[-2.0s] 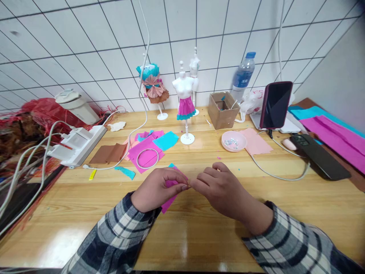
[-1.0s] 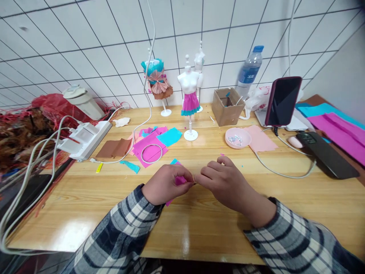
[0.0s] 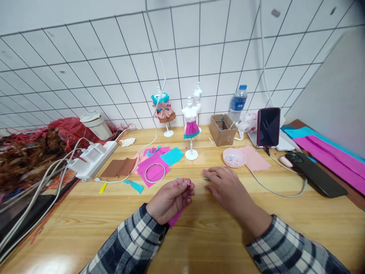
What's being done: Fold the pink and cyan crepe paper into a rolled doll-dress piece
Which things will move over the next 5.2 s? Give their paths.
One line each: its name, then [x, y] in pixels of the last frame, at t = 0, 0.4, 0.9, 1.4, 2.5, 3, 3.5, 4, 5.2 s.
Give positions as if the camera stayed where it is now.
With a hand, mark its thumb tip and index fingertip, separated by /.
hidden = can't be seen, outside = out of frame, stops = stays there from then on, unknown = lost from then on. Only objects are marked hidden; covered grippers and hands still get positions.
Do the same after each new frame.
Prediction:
pink and cyan crepe paper piece: [176, 215] [176, 215] [176, 215] [176, 205] [187, 207] [188, 220] [192, 232] [188, 212] [186, 211]
black thread snips: [208, 179] [216, 179] [216, 179] [216, 179] [208, 181] [208, 188] [207, 196] [203, 184] [196, 195]
left hand: [190, 185]/[189, 186] [198, 191]/[197, 195] [183, 185]/[185, 176] [176, 191]/[170, 183] [190, 191]/[188, 190] [196, 194]/[192, 181] [202, 209]/[199, 192] [196, 192]/[191, 197] [193, 190]/[189, 191]
right hand: [208, 185]/[203, 174] [195, 192]/[193, 192] [219, 161]/[216, 165] [226, 121]/[225, 120] [208, 183]/[206, 182] [198, 193]/[195, 193] [198, 201]/[199, 205] [204, 187]/[204, 193] [198, 200]/[201, 207]

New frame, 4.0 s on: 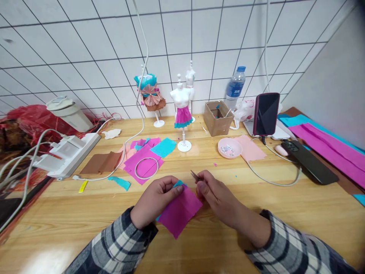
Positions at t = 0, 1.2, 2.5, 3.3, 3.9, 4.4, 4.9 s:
pink and cyan crepe paper piece: [179, 209] [179, 207] [182, 211] [182, 217] [182, 220] [181, 229] [182, 201]
black thread snips: [196, 177] [189, 189] [188, 190] [188, 190] [188, 187] [199, 185] [217, 164]
left hand: [188, 188]/[183, 192] [185, 186]/[181, 186] [187, 189]/[182, 188] [188, 193]/[185, 193] [189, 193]/[186, 192] [191, 190]/[184, 185] [182, 186]/[181, 182]
right hand: [197, 181]/[197, 187] [190, 195]/[194, 202] [190, 196]/[193, 203] [190, 197]/[193, 202] [190, 194]/[192, 200] [189, 195]/[190, 194] [208, 168]/[205, 163]

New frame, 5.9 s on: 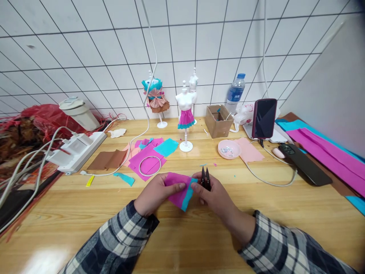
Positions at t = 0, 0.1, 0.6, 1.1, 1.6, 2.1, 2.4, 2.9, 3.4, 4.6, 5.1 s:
pink and cyan crepe paper piece: [181, 191] [178, 191] [174, 196] [172, 192] [172, 194] [174, 197] [175, 198] stops
black thread snips: [205, 180] [203, 181] [194, 187] [195, 183] [194, 184] stops
left hand: [187, 184]/[189, 183] [185, 184]/[187, 183] [184, 184]/[183, 186] [183, 179]/[182, 183] [184, 179]/[181, 183] [186, 183]/[183, 184] [187, 186]/[185, 186] [187, 185]/[185, 186] [188, 184]/[185, 185] [189, 185]/[187, 186] [190, 187]/[188, 188]
right hand: [193, 181]/[194, 182] [203, 173]/[195, 183] [195, 187]/[198, 200] [198, 183]/[200, 197] [197, 185]/[199, 197] [195, 186]/[198, 197] stops

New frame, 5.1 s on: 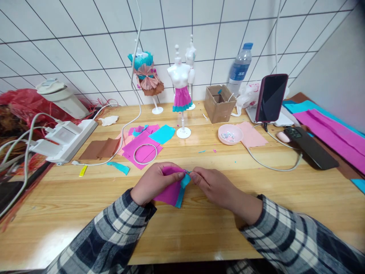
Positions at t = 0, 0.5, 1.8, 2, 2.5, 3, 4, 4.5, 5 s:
pink and cyan crepe paper piece: [173, 187] [173, 189] [172, 189] [173, 190] [172, 191] [173, 196] [170, 195] [171, 196] [154, 176]
black thread snips: [189, 173] [189, 173] [187, 173] [187, 174] [187, 174] [186, 176] [199, 167] [195, 167] [197, 164]
left hand: [186, 174]/[184, 176] [188, 176]/[186, 178] [186, 174]/[184, 176] [187, 177]/[185, 179] [187, 177]/[186, 180] [187, 182]/[188, 182] [185, 179]/[182, 183] [185, 174]/[180, 184] [159, 155]/[160, 157]
right hand: [190, 174]/[198, 185] [188, 175]/[196, 185] [188, 176]/[195, 186] [187, 176]/[194, 186] [187, 176]/[194, 186] [186, 180]/[190, 187] [188, 171]/[187, 170] [186, 172]/[187, 175] [197, 166]/[190, 161]

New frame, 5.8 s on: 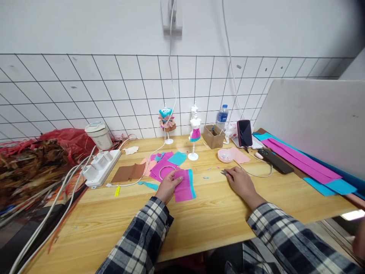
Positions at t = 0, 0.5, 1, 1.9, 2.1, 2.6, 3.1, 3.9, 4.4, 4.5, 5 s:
pink and cyan crepe paper piece: [184, 185] [186, 186] [185, 181] [183, 164] [193, 169] [203, 175] [202, 174] stops
black thread snips: [227, 174] [223, 165] stops
left hand: [186, 177]/[184, 171] [188, 176]/[187, 175] [184, 171]/[183, 169] [181, 162]/[177, 161] [193, 176]/[195, 176] [205, 187]/[209, 188] [202, 183]/[203, 184] [199, 182]/[200, 182] [200, 183]/[200, 184] [200, 183]/[200, 184] [198, 185]/[200, 188]
right hand: [227, 173]/[224, 169] [208, 180]/[209, 178] [208, 173]/[207, 165] [197, 167]/[197, 169] [200, 165]/[201, 167] [225, 129]/[221, 127] [223, 130]/[219, 127] [225, 172]/[219, 176] [223, 162]/[217, 157] [218, 171]/[211, 166] [209, 184]/[208, 186]

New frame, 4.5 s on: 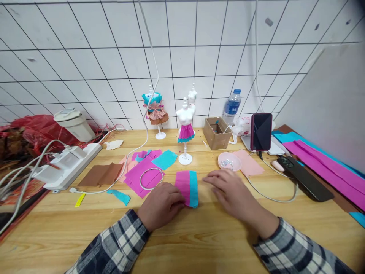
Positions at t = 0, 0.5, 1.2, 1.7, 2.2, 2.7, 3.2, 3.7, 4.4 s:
pink and cyan crepe paper piece: [187, 188] [187, 188] [187, 187] [187, 187] [188, 187] [188, 187] [186, 188] [185, 187] [184, 202]
left hand: [185, 203]/[185, 204] [182, 206]/[184, 209] [183, 203]/[183, 208] [184, 202]/[184, 204] [183, 203]/[183, 203] [182, 204]/[180, 205] [181, 206]/[178, 204] [181, 204]/[175, 173] [185, 205]/[186, 203]
right hand: [213, 190]/[203, 181] [198, 206]/[196, 208] [197, 203]/[196, 207] [198, 201]/[197, 205] [197, 203]/[199, 207] [196, 203]/[199, 205] [197, 202]/[197, 206] [193, 200]/[194, 201] [203, 176]/[200, 188]

